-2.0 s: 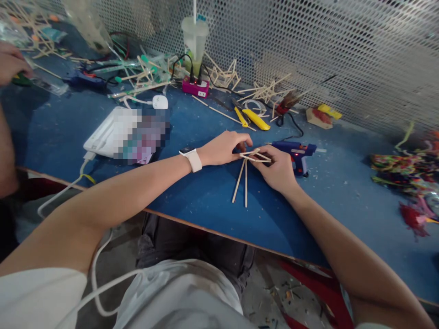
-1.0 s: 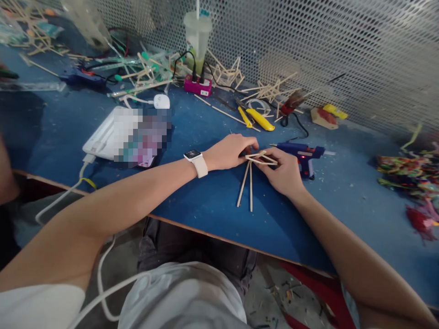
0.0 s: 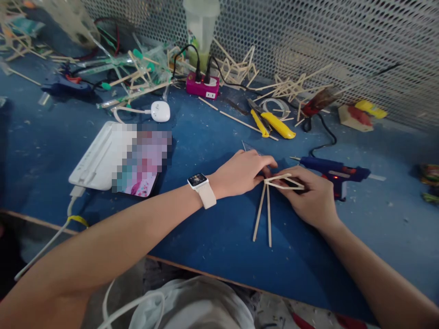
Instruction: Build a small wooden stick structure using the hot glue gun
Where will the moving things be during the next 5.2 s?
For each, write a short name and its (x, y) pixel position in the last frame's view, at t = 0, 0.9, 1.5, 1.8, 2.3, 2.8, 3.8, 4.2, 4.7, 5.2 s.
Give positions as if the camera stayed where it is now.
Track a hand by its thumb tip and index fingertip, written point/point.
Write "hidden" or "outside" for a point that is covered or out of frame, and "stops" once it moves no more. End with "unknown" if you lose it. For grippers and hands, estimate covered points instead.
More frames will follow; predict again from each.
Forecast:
left hand: (260, 174)/(275, 170) (258, 174)/(281, 163) (264, 175)/(286, 161) (262, 176)/(283, 159) (261, 176)/(281, 162) (263, 178)/(279, 167) (262, 175)/(277, 171) (260, 173)/(279, 169) (262, 173)/(277, 168) (261, 175)/(273, 168)

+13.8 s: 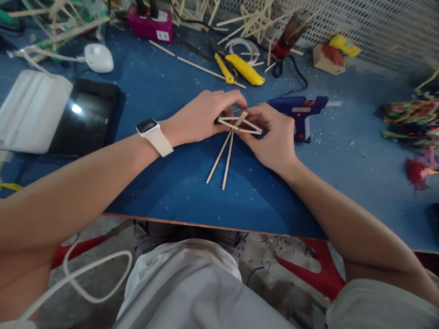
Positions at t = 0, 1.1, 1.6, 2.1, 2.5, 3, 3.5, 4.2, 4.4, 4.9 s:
wooden stick structure: (234, 132) (232, 134) (232, 134) (234, 134) (235, 134) (244, 130) (254, 135) (245, 133) (236, 138) (239, 139)
left hand: (236, 129)/(244, 112) (237, 129)/(244, 115) (236, 130)/(246, 111) (236, 128)/(252, 107) (238, 129)/(251, 109) (227, 122)/(246, 103) (225, 117)/(243, 104) (233, 125)/(243, 116) (217, 106)/(232, 105) (170, 79)/(172, 67)
right hand: (231, 131)/(236, 119) (231, 130)/(239, 127) (233, 130)/(239, 125) (233, 127)/(237, 125) (232, 128)/(235, 126) (243, 119)/(244, 118) (242, 121)/(248, 109) (236, 127)/(245, 118) (231, 134)/(240, 120) (235, 132)/(234, 121)

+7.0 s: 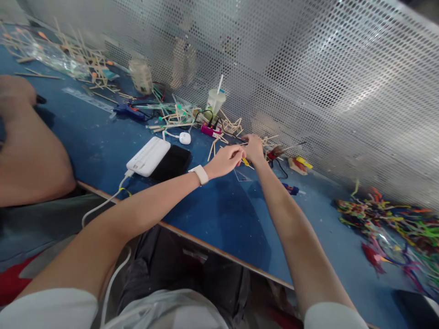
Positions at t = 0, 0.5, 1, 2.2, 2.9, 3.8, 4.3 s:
yellow utility knife: hidden (256, 164) (254, 138) (272, 183) (269, 190) (274, 194) (273, 197)
short wooden stick: hidden hidden hidden (244, 166) (251, 179) (252, 181) hidden
left hand: (241, 153)/(243, 160) (241, 167)/(242, 169) (220, 156)/(225, 154) (245, 165)/(245, 171) (255, 180)/(248, 184) (254, 182)/(246, 186) (257, 181)/(247, 185)
right hand: (238, 146)/(238, 140) (246, 154)/(247, 155) (252, 139)/(253, 134) (266, 178)/(261, 175) (254, 184)/(251, 188) (259, 186)/(255, 197) (260, 184)/(254, 195)

